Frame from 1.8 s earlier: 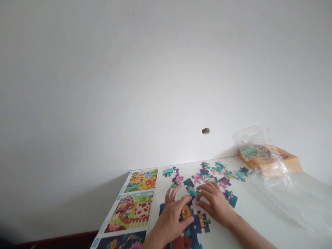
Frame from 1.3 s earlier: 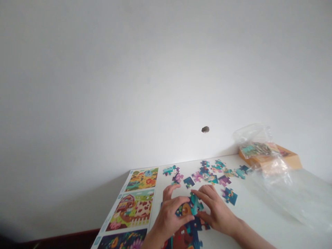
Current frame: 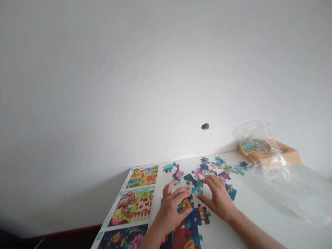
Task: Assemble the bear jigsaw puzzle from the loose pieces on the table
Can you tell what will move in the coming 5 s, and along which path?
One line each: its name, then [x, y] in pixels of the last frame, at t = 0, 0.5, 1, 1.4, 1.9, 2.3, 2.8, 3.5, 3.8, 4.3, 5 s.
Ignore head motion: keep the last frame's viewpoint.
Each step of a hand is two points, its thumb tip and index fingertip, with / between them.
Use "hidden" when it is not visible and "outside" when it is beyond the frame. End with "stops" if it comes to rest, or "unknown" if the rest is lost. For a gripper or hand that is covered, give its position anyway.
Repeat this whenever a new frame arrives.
teal jigsaw piece: [198, 188] [201, 181] [199, 180] [194, 183] stops
left hand: [188, 209]/[191, 196] [191, 221]/[194, 203] [192, 220]/[194, 203] [191, 220]/[193, 200] [192, 221]/[194, 200] [192, 215]/[191, 194] [193, 213]/[189, 193] [193, 217]/[190, 193] stops
right hand: [200, 194]/[200, 183] [204, 186]/[203, 180] [207, 185]/[200, 180] [209, 184]/[205, 176] [205, 191]/[201, 179] [203, 191]/[200, 180] [203, 190]/[201, 177] [202, 195]/[197, 184] [202, 195]/[196, 186] unknown

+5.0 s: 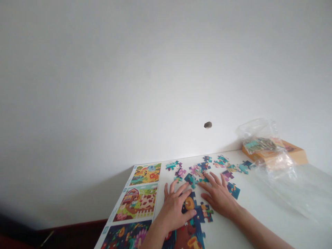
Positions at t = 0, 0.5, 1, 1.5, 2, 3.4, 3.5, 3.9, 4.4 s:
left hand: [195, 215]/[194, 191] [195, 215]/[194, 191] [195, 215]/[194, 192] [196, 214]/[194, 191] [195, 215]/[194, 190] [190, 201]/[195, 189] [190, 200]/[195, 191] stops
right hand: [204, 194]/[198, 184] [204, 194]/[198, 184] [204, 194]/[198, 184] [204, 194]/[198, 184] [204, 194]/[197, 190] [202, 192]/[196, 185] [201, 195]/[196, 181] [202, 196]/[197, 192] [201, 198]/[198, 196]

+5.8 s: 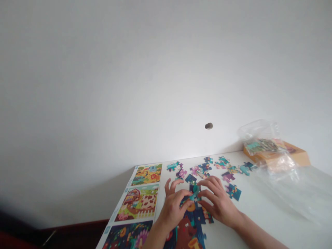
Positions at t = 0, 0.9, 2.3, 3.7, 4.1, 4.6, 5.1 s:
right hand: [202, 199]/[200, 197] [202, 200]/[196, 185] [201, 201]/[198, 187] stops

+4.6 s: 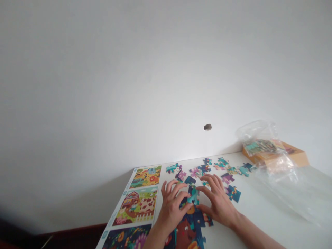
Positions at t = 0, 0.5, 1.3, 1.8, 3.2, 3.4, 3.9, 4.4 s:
teal jigsaw piece: [193, 195] [193, 195] [193, 192] [192, 193] [196, 191] [200, 187] [201, 179] [201, 177]
left hand: [189, 200]/[189, 199] [190, 199]/[188, 198] [186, 197]/[188, 194] [190, 202]/[187, 188] [185, 197]/[189, 195] [192, 212]/[193, 198] [192, 218]/[193, 200] [193, 216]/[193, 201]
right hand: [200, 203]/[197, 189] [200, 202]/[197, 190] [201, 198]/[198, 186] [202, 201]/[194, 185] [203, 196]/[199, 184] [205, 191]/[202, 180] [206, 185]/[203, 173] [211, 171]/[211, 167]

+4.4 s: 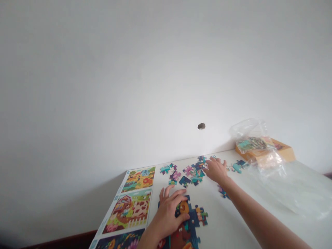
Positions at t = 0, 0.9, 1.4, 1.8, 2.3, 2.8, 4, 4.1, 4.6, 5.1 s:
dark blue jigsaw piece: hidden [178, 182] [175, 186] [172, 185] [176, 186] [196, 193] [195, 215] [196, 216] [204, 237] [205, 238]
left hand: [188, 217]/[188, 202] [177, 196]/[172, 179] [174, 194]/[170, 179] [171, 193]/[168, 181] [172, 194]/[172, 180] [182, 206]/[187, 196] [187, 206]/[191, 198] [187, 207]/[191, 198] [186, 227]/[195, 221] [189, 226]/[197, 232]
right hand: [205, 170]/[205, 166] [184, 185]/[182, 182] [184, 189]/[179, 185] [195, 178]/[195, 174] [184, 179]/[181, 174] [200, 192]/[199, 187] [202, 227]/[193, 205] [202, 229]/[194, 208] outside/[209, 229] outside/[208, 230]

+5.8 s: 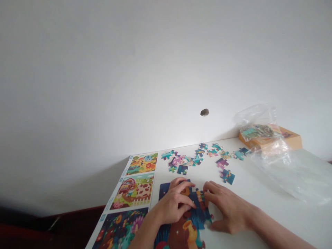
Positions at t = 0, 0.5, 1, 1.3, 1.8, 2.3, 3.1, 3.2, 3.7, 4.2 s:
left hand: [188, 207]/[196, 210] [188, 211]/[198, 211] [188, 210]/[198, 213] [188, 210]/[198, 213] [189, 210]/[199, 213] [188, 210]/[198, 213] [188, 210]/[199, 214] [188, 210]/[199, 214] [191, 217]/[199, 205] [183, 185]/[185, 178]
right hand: [215, 232]/[208, 210] [216, 230]/[209, 209] [216, 232]/[209, 210] [216, 231]/[209, 209] [215, 230]/[208, 212] [214, 229]/[209, 214] [212, 225]/[206, 219] [212, 225]/[206, 219] [220, 178]/[217, 173] [223, 178]/[209, 174]

